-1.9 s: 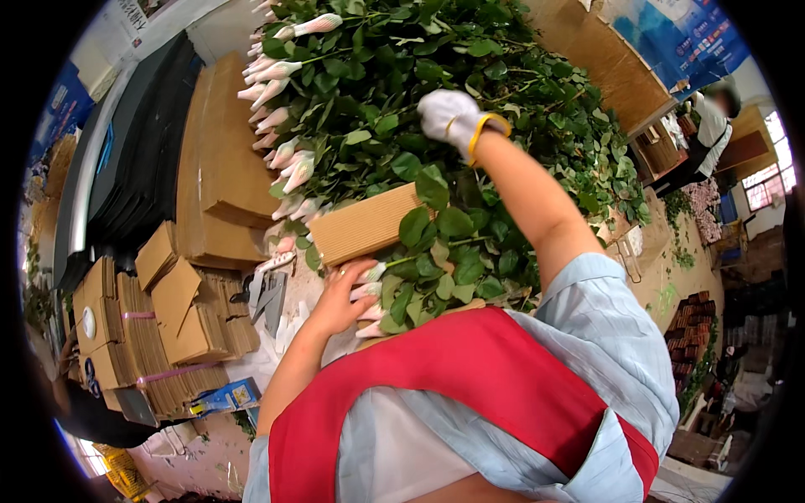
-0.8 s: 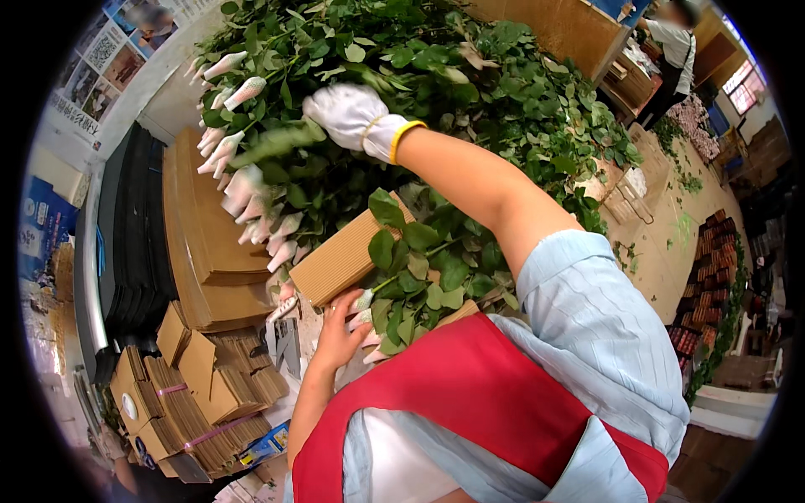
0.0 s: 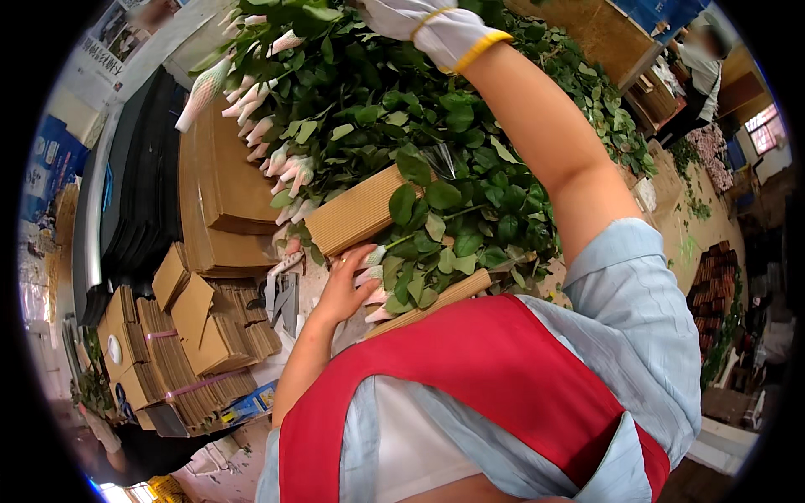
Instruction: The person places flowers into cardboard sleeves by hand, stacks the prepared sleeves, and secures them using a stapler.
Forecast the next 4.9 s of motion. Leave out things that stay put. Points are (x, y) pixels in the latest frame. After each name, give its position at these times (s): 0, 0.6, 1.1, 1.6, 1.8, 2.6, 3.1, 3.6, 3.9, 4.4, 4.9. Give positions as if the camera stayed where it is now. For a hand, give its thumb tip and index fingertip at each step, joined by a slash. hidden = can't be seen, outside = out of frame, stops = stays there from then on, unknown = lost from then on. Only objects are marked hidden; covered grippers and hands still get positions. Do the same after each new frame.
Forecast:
pink rose with leafy stem: hidden hidden hidden hidden hidden hidden hidden hidden hidden (359, 140) (385, 259)
small bunch of netted roses: (205, 91) (243, 93) (197, 132) (275, 140) (256, 128) (171, 74) (303, 155) (303, 155) (303, 155) hidden hidden
left hand: (376, 284)/(372, 247) (371, 286)/(368, 249) (369, 288)/(365, 252) (375, 286)/(369, 248) (376, 283)/(372, 244) (381, 285)/(375, 248) (378, 293)/(373, 257) (383, 296)/(378, 259) (381, 294)/(375, 258) (380, 282)/(375, 245) (366, 267)/(362, 233)
right hand: (375, 0)/outside (355, 74)/(362, 71) (351, 60)/(331, 53) (431, 61)/(437, 52) (412, 41)/(416, 42) outside (393, 74)/(391, 66) (363, 5)/outside (379, 14)/(376, 9) (560, 70)/(525, 49) (412, 252)/(408, 236)

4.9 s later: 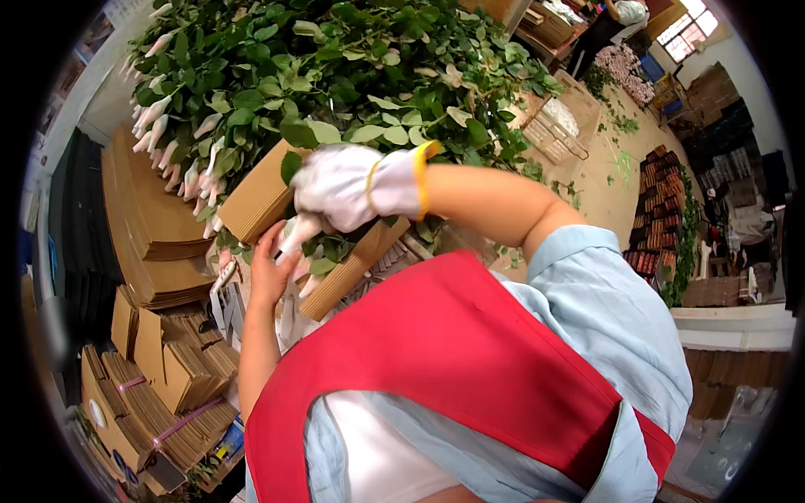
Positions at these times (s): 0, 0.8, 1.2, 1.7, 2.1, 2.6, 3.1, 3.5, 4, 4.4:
pink rose with leafy stem: (301, 231) (273, 256) (290, 258) (326, 257) (320, 238) (311, 209) (301, 175) (276, 159) (253, 145) (244, 144)
left hand: (296, 255)/(283, 224) (306, 268)/(292, 237) (308, 264)/(290, 229) (294, 241)/(289, 244) (247, 325)/(240, 321) (308, 299)/(289, 281) (331, 289)/(313, 258) (339, 286)/(324, 258) (329, 270)/(317, 244) (321, 269)/(314, 246)
right hand: (323, 216)/(316, 203) (297, 260)/(292, 242) (331, 238)/(321, 222) (361, 242)/(314, 233) unknown

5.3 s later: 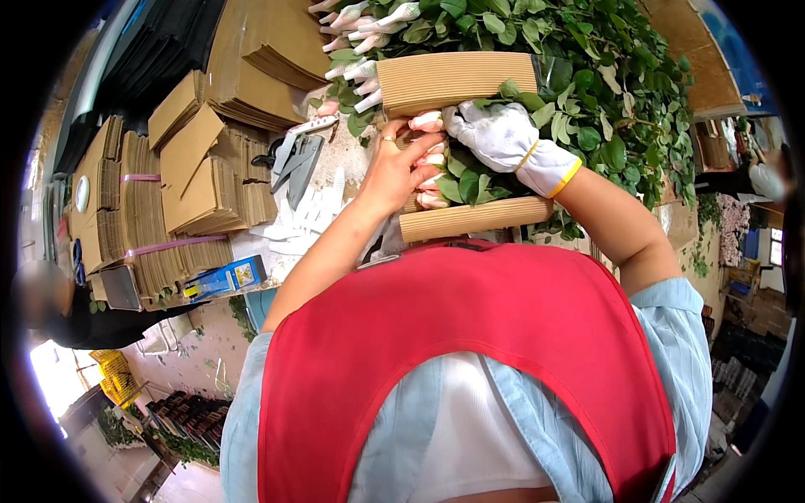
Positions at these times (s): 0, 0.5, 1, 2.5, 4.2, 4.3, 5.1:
corrugated cardboard sleeve: (455, 86) (455, 86) (455, 86) (455, 86) (457, 158) (460, 156) (449, 151)
pink rose with leafy stem: (428, 122) (425, 125) (411, 127) hidden hidden hidden hidden
small cardboard insert: (191, 148) (191, 148) (191, 148) (443, 150) hidden hidden hidden
pile of white foam nets: (306, 216) (306, 216) (306, 216) (306, 216) (306, 216) (306, 216) (297, 242)
left hand: (433, 173)/(439, 140) (433, 176)/(437, 141) (256, 198)/(250, 194) (425, 185)/(429, 149) (431, 179)/(426, 133) (433, 180)/(429, 132) (371, 177)/(355, 156)
right hand: (465, 132)/(454, 115) (473, 144)/(457, 111) (519, 170)/(500, 141) (471, 169)/(469, 173) (435, 159)/(439, 132) (440, 162)/(442, 134) (442, 153)/(427, 128)

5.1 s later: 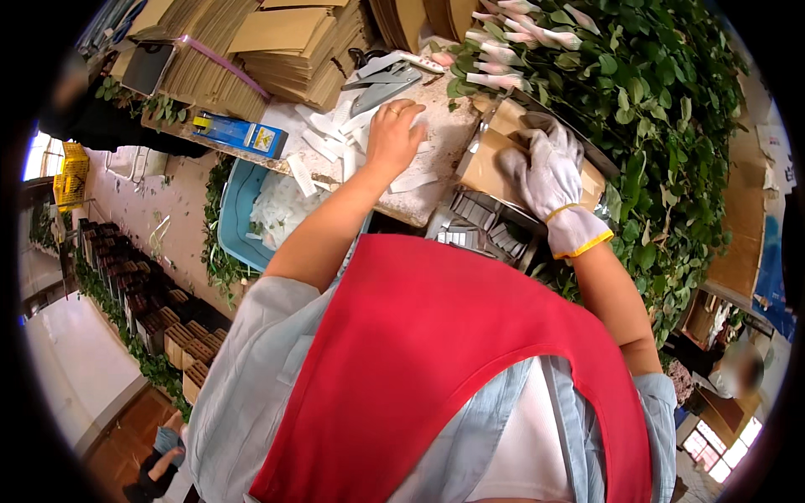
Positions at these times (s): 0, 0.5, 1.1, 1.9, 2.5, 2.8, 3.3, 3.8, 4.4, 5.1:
corrugated cardboard sleeve: (528, 163) (527, 164) (532, 166) (535, 167) (519, 166) (522, 160) (525, 163) (536, 174) (547, 186) (538, 179)
grey stapler: (384, 86) (384, 86) (417, 146) (463, 150) (424, 191) (437, 192) (458, 114) (454, 108) (552, 136) (583, 228)
pile of white foam nets: (352, 138) (298, 155) hidden hidden hidden hidden hidden hidden hidden hidden
left hand: (442, 137)/(442, 111) (339, 188)/(338, 158) (420, 168)/(424, 144) (437, 172)/(461, 137) (385, 199)/(411, 167) (399, 201)/(424, 177) (428, 107)/(461, 91) (435, 91)/(450, 82) (552, 181)/(552, 154) (540, 180)/(567, 181)
right hand: (522, 160)/(525, 132) (520, 164)/(527, 144) (522, 163)/(528, 142) (527, 153)/(533, 118) (543, 153)/(539, 118) (545, 148)/(541, 115) (540, 159)/(536, 120) (525, 156)/(525, 120) (551, 200)/(590, 139) (589, 260)/(590, 239)

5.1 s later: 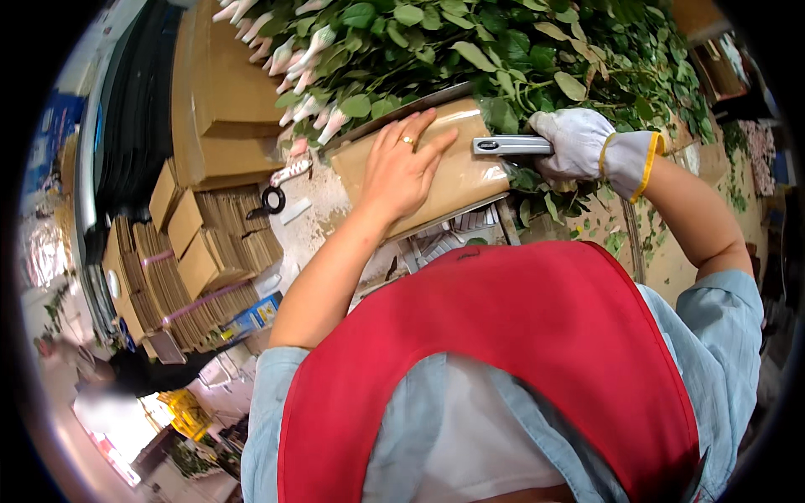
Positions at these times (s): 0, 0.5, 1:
grey stapler: (516, 146) (485, 225) (370, 227)
left hand: (435, 156)/(455, 131) (381, 246)/(373, 224) (335, 257)/(321, 242)
right hand: (553, 164)/(538, 141) (520, 256)/(488, 220) (373, 225)/(376, 233)

